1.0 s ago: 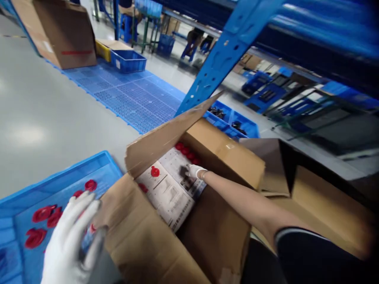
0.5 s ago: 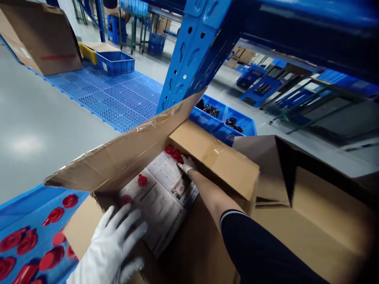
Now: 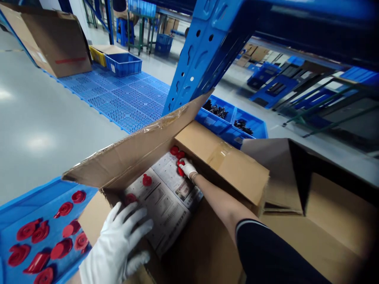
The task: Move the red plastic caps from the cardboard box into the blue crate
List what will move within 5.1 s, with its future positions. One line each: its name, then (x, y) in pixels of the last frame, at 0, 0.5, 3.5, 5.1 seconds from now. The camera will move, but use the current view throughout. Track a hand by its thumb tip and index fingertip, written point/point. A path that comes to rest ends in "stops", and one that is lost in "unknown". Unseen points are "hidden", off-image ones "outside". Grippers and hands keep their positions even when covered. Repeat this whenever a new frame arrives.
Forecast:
handful of red plastic caps: (181, 164) (54, 278) hidden hidden
handful of red plastic caps: (175, 150) (175, 150) (163, 195) hidden
left hand: (145, 250)/(154, 222) outside/(83, 213) (155, 267)/(126, 213) (25, 242)/(26, 218)
right hand: (179, 163)/(182, 162) (108, 225)/(116, 205) unknown

